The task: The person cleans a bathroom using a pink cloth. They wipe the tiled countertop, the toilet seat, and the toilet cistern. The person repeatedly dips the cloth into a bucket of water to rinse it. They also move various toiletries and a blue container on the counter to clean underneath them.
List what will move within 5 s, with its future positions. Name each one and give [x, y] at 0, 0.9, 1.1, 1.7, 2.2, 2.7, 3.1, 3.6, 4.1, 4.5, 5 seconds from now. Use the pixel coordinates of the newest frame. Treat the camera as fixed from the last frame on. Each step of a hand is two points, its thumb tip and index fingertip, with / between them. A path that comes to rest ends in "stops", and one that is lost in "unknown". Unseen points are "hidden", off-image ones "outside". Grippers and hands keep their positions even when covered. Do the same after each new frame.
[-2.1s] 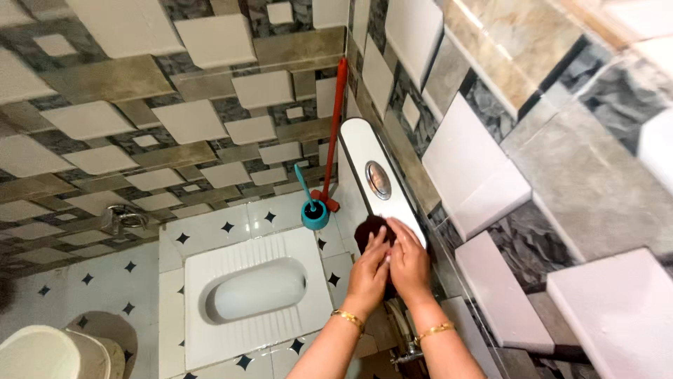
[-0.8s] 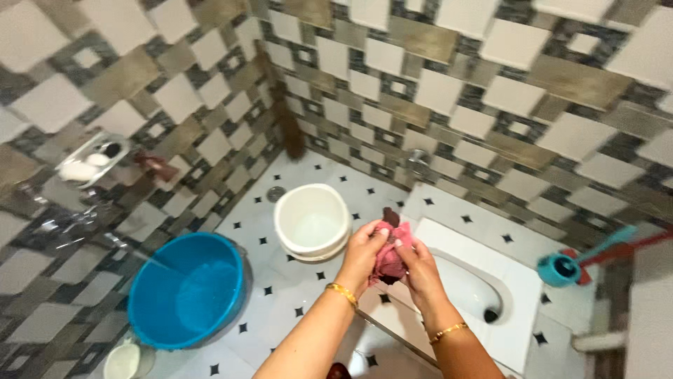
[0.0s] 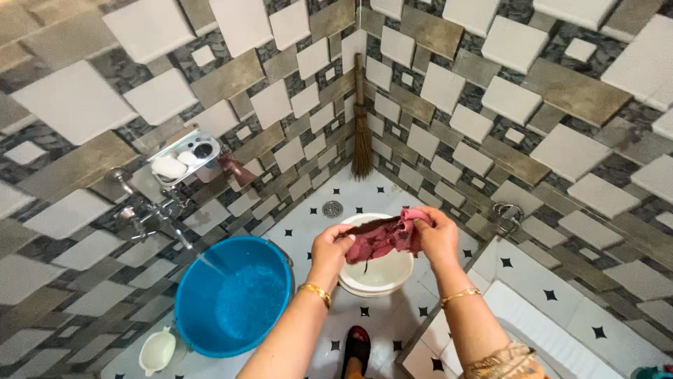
pink cloth with dark edge: [384, 238] [378, 208] [380, 209] [378, 249] [379, 272] [354, 247] [330, 224] [342, 182] [348, 152] [461, 70] outside
white plastic bucket: [373, 259] [373, 259] [373, 259] [373, 259] [377, 237] [355, 220] [348, 197] [348, 197] [348, 197] hidden hidden
left hand: [352, 238]/[353, 230] [376, 192]/[381, 191] [377, 189]/[380, 189] [352, 227]/[355, 224] [350, 228]/[350, 219] [318, 229]/[313, 221] [326, 218]/[322, 217] [333, 170]/[338, 177] [343, 139]/[348, 140] [426, 73]/[424, 83] outside
right hand: [418, 223]/[416, 215] [387, 215]/[383, 203] [392, 210]/[393, 203] [375, 262]/[378, 261] [361, 271]/[368, 267] [353, 252]/[358, 250] [329, 224]/[330, 225] [343, 174]/[339, 181] [353, 143]/[351, 144] [494, 41]/[487, 45] outside

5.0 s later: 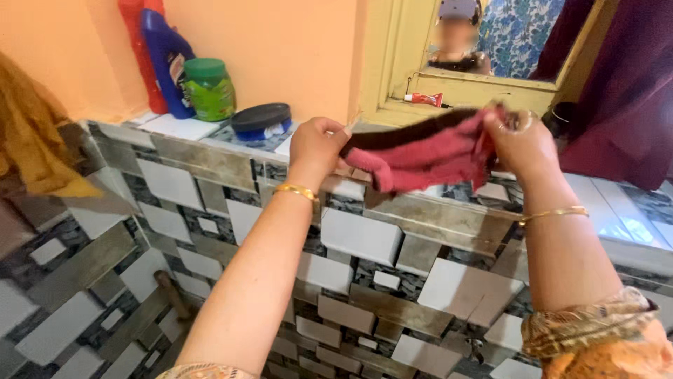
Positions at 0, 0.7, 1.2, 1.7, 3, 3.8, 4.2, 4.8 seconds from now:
pink cloth with dark edge: [421, 153] [373, 155] [539, 183] [382, 171] [293, 149] [447, 163] [574, 196] [531, 202]
scrub brush with blue bristles: [261, 121] [261, 121] [261, 121] [261, 121] [204, 115] [264, 106] [350, 110] [407, 100]
left hand: [346, 130]/[340, 127] [334, 144]/[335, 136] [385, 154]/[387, 148] [357, 152]/[361, 145] [192, 131]/[184, 119] [250, 121]/[246, 108] [334, 122]/[331, 110] [388, 109]/[387, 109]
right hand: [485, 117]/[502, 118] [356, 147]/[362, 130] [531, 180]/[540, 159] [364, 161]/[368, 152] [269, 136]/[277, 126] [433, 159]/[435, 140] [559, 186]/[575, 177] [519, 189]/[529, 175]

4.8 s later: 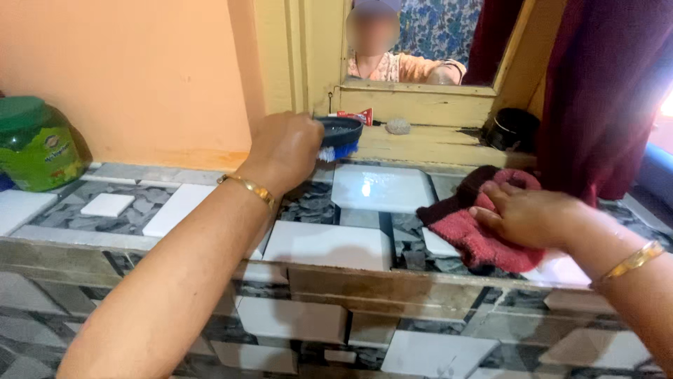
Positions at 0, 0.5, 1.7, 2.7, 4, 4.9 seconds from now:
pink cloth with dark edge: [486, 221] [472, 241] [472, 241] [472, 241] [472, 243] [335, 159]
scrub brush with blue bristles: [332, 137] [329, 140] [454, 119] [448, 127] stops
small grey pumice stone: [397, 126] [392, 126] [469, 114] stops
red toothpaste tube: [355, 116] [355, 116] [355, 116] [366, 118] [441, 108] [438, 111]
left hand: [309, 147]/[309, 147] [298, 152]/[300, 154] [432, 128]/[433, 131] [358, 112]/[359, 107] [424, 103]/[422, 99] [284, 156]/[274, 162]
right hand: [478, 224]/[485, 201] [387, 138]/[393, 132] [512, 127]/[507, 104] [466, 151]/[458, 122] [479, 205]/[486, 180] [305, 150]/[312, 122]

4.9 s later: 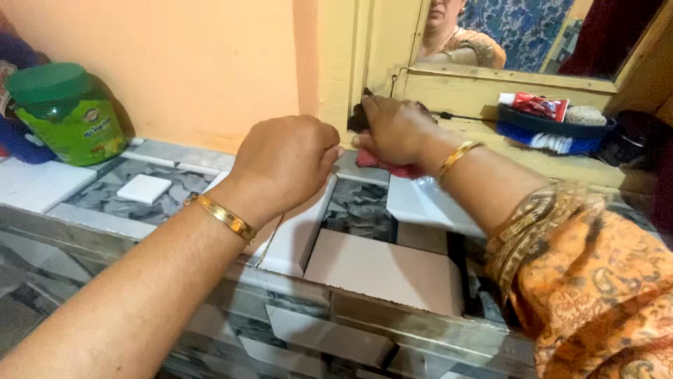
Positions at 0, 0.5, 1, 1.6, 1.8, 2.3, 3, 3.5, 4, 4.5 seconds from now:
pink cloth with dark edge: [387, 149] [438, 155] [365, 175] [159, 186] [178, 191] [502, 234] stops
green plastic jar: [69, 114] [69, 114] [69, 114] [87, 100] [90, 101] [128, 111] [409, 87] [403, 92] [397, 94] [402, 89]
left hand: [338, 151]/[325, 157] [343, 180]/[329, 185] [264, 185]/[256, 187] [96, 103]/[54, 60] [118, 114]/[66, 70] [150, 124]/[101, 70] [418, 101]/[419, 43] [405, 109]/[414, 24] [395, 116]/[402, 47] [393, 103]/[414, 54]
right hand: [358, 140]/[370, 108] [426, 166]/[415, 123] [349, 184]/[337, 161] [113, 209]/[125, 166] [135, 224]/[151, 174] [470, 240]/[486, 190] [461, 245]/[463, 196] [462, 247]/[463, 197] [460, 243]/[462, 194] [458, 243]/[457, 196]

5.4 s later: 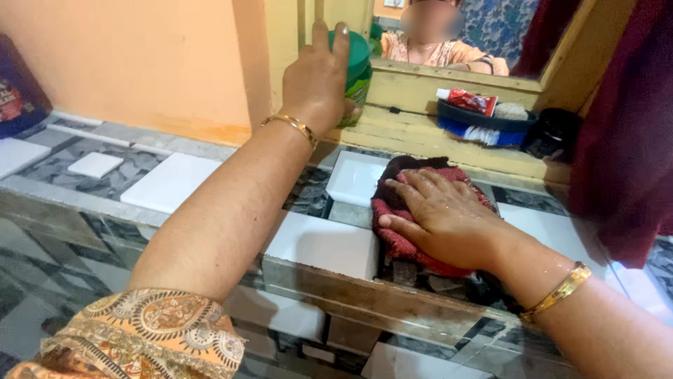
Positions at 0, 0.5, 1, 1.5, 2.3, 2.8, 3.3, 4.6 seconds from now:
pink cloth with dark edge: [429, 216] [428, 214] [429, 213] [264, 241] [89, 157] [64, 155] [2, 132] [163, 197]
green plastic jar: [349, 80] [337, 80] [330, 99] [311, 113] [302, 113] stops
blue Harpic cleaner bottle: [15, 93] [15, 93] [15, 93] [15, 93] outside outside outside outside
left hand: [351, 113]/[341, 23] [341, 121]/[324, 26] [335, 111]/[322, 52] [287, 120]/[264, 68] outside outside outside outside
right hand: [386, 224]/[390, 182] [386, 221]/[391, 180] [391, 221]/[396, 178] [243, 262]/[227, 222] [43, 165]/[72, 131] [23, 164]/[49, 130] outside [145, 195]/[161, 159]

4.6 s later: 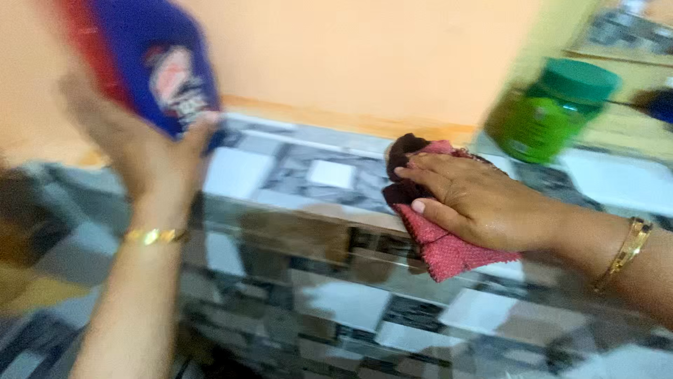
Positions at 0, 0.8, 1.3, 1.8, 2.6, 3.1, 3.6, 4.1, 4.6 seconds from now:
pink cloth with dark edge: [447, 211] outside outside outside outside outside outside stops
left hand: [213, 124]/[68, 74] outside outside outside outside outside outside outside unknown
right hand: [419, 208]/[401, 168] [666, 205]/[656, 180] outside outside outside outside outside outside outside

